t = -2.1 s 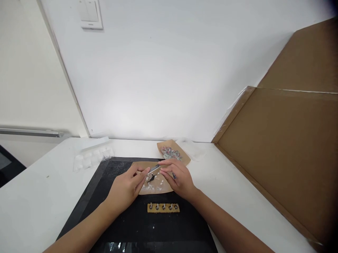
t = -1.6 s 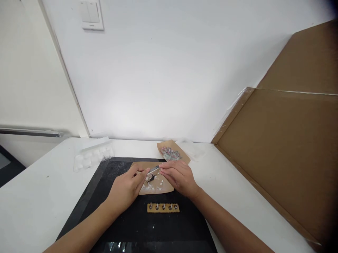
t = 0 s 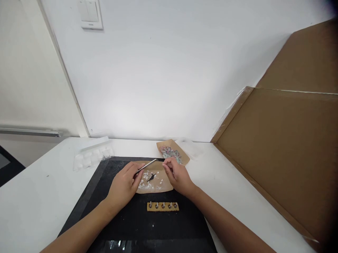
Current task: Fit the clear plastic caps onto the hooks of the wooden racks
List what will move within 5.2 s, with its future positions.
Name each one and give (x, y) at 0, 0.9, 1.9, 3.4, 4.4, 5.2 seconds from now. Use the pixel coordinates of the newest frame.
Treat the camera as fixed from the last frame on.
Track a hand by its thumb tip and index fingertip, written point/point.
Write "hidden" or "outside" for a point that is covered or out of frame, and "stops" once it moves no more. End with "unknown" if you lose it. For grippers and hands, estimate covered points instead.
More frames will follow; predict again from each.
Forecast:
black nail file: (137, 171) (136, 172) (137, 173) (145, 180) (142, 179) (142, 179)
left hand: (142, 171)/(147, 166) (142, 171)/(145, 167) (144, 171)/(147, 168) (151, 178)/(156, 172) (149, 176)/(150, 191) (148, 176)/(149, 191)
right hand: (165, 164)/(164, 166) (165, 164)/(164, 164) (163, 165)/(163, 166) (160, 169)/(161, 172) (157, 169)/(160, 174) (157, 168)/(159, 174)

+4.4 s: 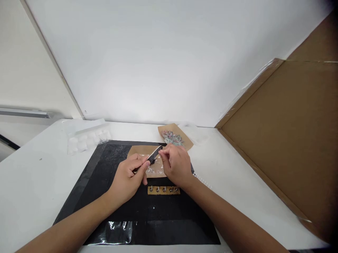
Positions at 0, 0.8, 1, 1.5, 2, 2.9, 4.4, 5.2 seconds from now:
black nail file: (143, 165) (143, 166) (143, 167) (144, 166) (145, 167) (128, 150) (142, 176) (141, 179)
small clear plastic cap (nail tip): (159, 152) (158, 152) (154, 159) (160, 152) (157, 156) (158, 154) (160, 153) (156, 157)
left hand: (150, 163)/(150, 178) (149, 163)/(150, 178) (150, 163)/(149, 180) (151, 164)/(155, 168) (151, 165)/(156, 162) (130, 148)/(125, 144) (155, 166)/(160, 158) (155, 165)/(158, 163)

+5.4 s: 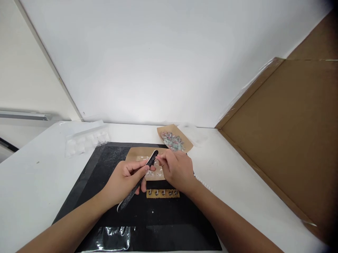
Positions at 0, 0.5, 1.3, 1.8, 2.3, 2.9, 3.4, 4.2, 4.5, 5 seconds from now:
black nail file: (139, 181) (139, 183) (139, 183) (140, 182) (140, 183) (139, 184) (140, 180) (139, 174) stops

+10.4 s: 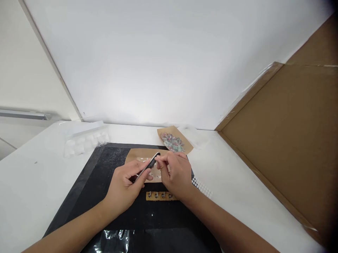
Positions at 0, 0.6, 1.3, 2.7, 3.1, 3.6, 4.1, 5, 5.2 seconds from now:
small clear plastic cap (nail tip): (156, 158) (153, 162) (154, 160) (151, 162) (152, 165) (158, 159) (152, 166) (157, 162) (154, 164)

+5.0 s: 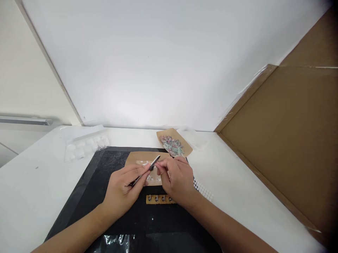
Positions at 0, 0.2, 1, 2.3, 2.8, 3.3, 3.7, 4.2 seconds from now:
black nail file: (138, 179) (138, 179) (129, 170) (133, 165) (135, 167) stops
small clear plastic cap (nail tip): (156, 164) (153, 166) (161, 160) (163, 158) (153, 166) (152, 171) (153, 175) (155, 177)
left hand: (146, 174)/(153, 167) (146, 174)/(154, 167) (140, 164)/(141, 155) (143, 167)/(148, 164) (147, 172)/(154, 166) (149, 172)/(155, 170) (151, 174)/(154, 175) (152, 177)/(154, 176)
right hand: (158, 163)/(159, 170) (157, 164)/(159, 172) (163, 161)/(163, 163) (164, 157)/(169, 164) (157, 166)/(161, 171) (158, 170)/(164, 177) (160, 175)/(163, 180) (160, 179)/(165, 185)

